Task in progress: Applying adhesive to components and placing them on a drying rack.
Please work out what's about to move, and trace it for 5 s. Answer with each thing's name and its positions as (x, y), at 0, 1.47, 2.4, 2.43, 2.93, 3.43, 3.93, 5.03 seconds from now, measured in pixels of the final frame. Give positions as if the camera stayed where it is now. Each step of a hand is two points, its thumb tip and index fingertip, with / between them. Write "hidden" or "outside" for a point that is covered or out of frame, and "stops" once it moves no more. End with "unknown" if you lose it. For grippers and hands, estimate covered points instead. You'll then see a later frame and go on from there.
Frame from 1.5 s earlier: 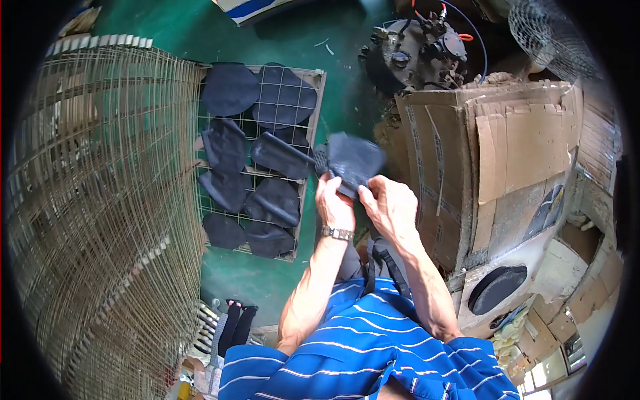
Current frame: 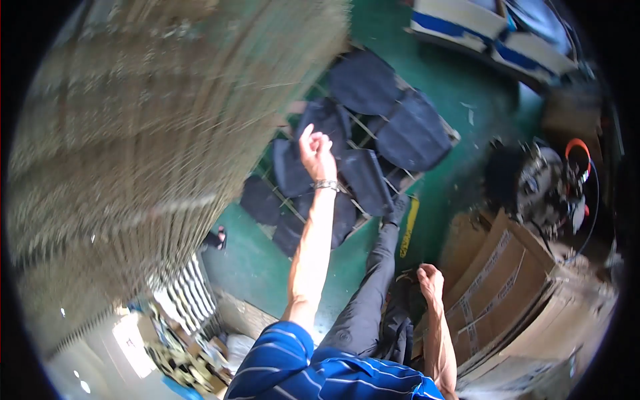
black leather saddle cover: hidden outside outside outside (460, 333) (409, 211) (408, 103) (369, 80)
left hand: (327, 137)/(312, 127) (387, 261)/(395, 241) outside outside (455, 350)/(460, 337) (381, 230)/(386, 213) (379, 94)/(380, 96) (391, 233)/(391, 218)
right hand: (421, 269)/(421, 267) outside outside outside (462, 368)/(469, 358) (412, 278)/(422, 268) (441, 263)/(445, 259) (442, 355)/(445, 347)

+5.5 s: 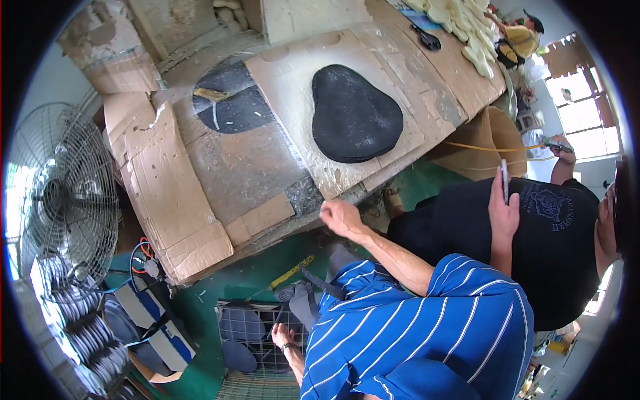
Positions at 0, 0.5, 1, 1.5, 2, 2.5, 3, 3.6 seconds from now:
black leather saddle cover: (355, 115) (355, 115) (323, 89) (242, 261) (252, 359) (259, 369) (270, 375) (279, 360)
left hand: (281, 323)/(275, 323) (293, 317)/(288, 317) (278, 233)/(280, 223) (233, 293)/(231, 284) (257, 375)/(250, 374) (267, 384)/(265, 384) (276, 385)/(274, 387) (297, 325)/(292, 330)
right hand: (324, 213)/(326, 211) (358, 147)/(363, 144) (310, 70)/(308, 67) (222, 290)/(224, 275) (254, 366)/(250, 358) (268, 348)/(264, 345) (282, 328)/(280, 322) (292, 319)/(291, 312)

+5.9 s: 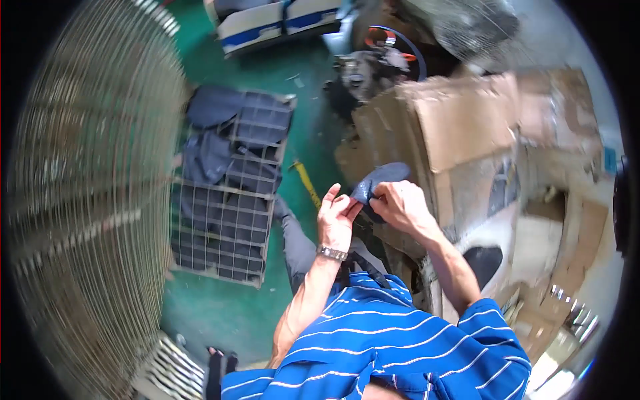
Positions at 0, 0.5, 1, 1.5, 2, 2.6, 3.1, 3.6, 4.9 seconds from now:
black leather saddle cover: (378, 185) (238, 214) (211, 206) (199, 207) stops
black leather saddle cover: (482, 265) (482, 265) (482, 265) (482, 265) (482, 265) (482, 265) (482, 265) (482, 265) (314, 196)
left hand: (345, 199)/(340, 186) (249, 228)/(254, 224) (204, 221)/(200, 217) (205, 232)/(209, 233) (278, 232)/(272, 226) (285, 209)/(283, 201) (320, 210)/(316, 202) (326, 224)/(323, 216) (325, 233)/(316, 218)
right hand: (380, 202)/(385, 197) (261, 223)/(266, 218) (241, 205)/(247, 198) (291, 216)/(293, 213) (324, 223)/(327, 219) (403, 235)/(400, 231) (465, 269)/(464, 273) (464, 268)/(465, 275) (353, 233)/(354, 222)

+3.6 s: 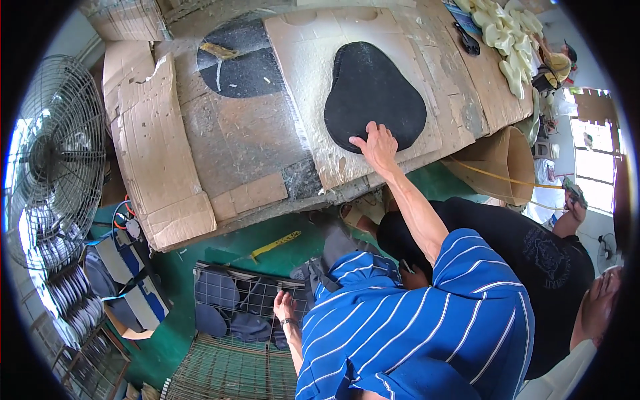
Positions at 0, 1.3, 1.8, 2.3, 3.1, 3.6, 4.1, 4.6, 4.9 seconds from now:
black leather saddle cover: (373, 99) (253, 329) (312, 343) (333, 357) (327, 343) stops
black leather saddle cover: hidden hidden hidden hidden (367, 97) (367, 97) (367, 97) (370, 96) (366, 56)
left hand: (286, 294)/(281, 290) (274, 345)/(265, 342) (326, 352)/(325, 351) (341, 357)/(339, 357) (303, 312)/(303, 311) (292, 325)/(288, 323) (279, 303)/(274, 301) (291, 298)/(287, 296) (276, 283)/(271, 276)
right hand: (358, 138)/(371, 132) (267, 346)/(260, 343) (304, 347)/(296, 347) (296, 310)/(290, 309) (298, 309)/(292, 303) (296, 250)/(294, 240) (352, 155)/(359, 153) (375, 120)/(380, 117) (322, 67)/(326, 65)

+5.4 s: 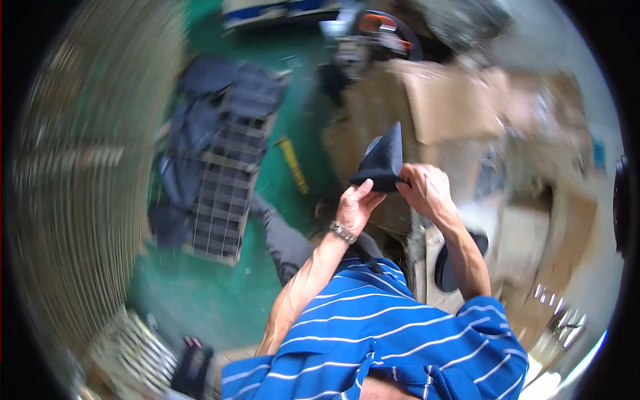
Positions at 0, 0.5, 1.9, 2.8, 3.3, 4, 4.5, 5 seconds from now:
black leather saddle cover: (382, 162) (185, 234) (214, 236) stops
black leather saddle cover: (452, 264) (452, 264) (452, 264) (452, 264) (452, 264) (515, 240) (395, 159) (218, 175)
left hand: (367, 184)/(373, 181) (196, 246)/(188, 243) (231, 246)/(231, 253) (248, 217)/(236, 217) (279, 187)/(274, 179) (367, 177)/(362, 170) (393, 182)/(392, 172) (224, 183)/(216, 177)
right hand: (403, 186)/(406, 179) (203, 234)/(202, 225) (282, 198)/(281, 194) (355, 199)/(355, 195) (450, 251)/(450, 257) (511, 225)/(510, 227) (423, 179)/(429, 175) (236, 182)/(242, 174)

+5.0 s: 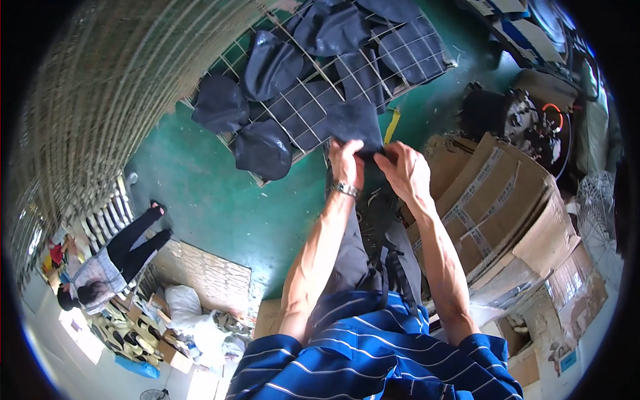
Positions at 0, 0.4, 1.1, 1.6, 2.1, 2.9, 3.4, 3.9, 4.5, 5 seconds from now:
black leather saddle cover: (355, 125) (316, 97) (310, 113) stops
black leather saddle cover: (446, 328) (446, 328) (446, 328) (446, 328) (446, 328) (449, 333) (514, 331) (505, 223) (414, 63) (364, 81)
left hand: (359, 142)/(347, 122) (307, 123)/(308, 115) (316, 147)/(296, 146) (319, 156)/(296, 159) (369, 148)/(362, 137) (406, 189)/(399, 175) (501, 296)/(497, 289) (507, 242)/(507, 225) (395, 87)/(390, 75) (357, 112)/(357, 111)
right hand: (379, 159)/(388, 153) (326, 125)/(329, 118) (377, 182)/(378, 176) (399, 214)/(401, 208) (459, 276)/(459, 270) (443, 331)/(440, 332) (516, 344)/(514, 344) (527, 267)/(529, 263) (426, 92)/(430, 86) (399, 140)/(403, 132)

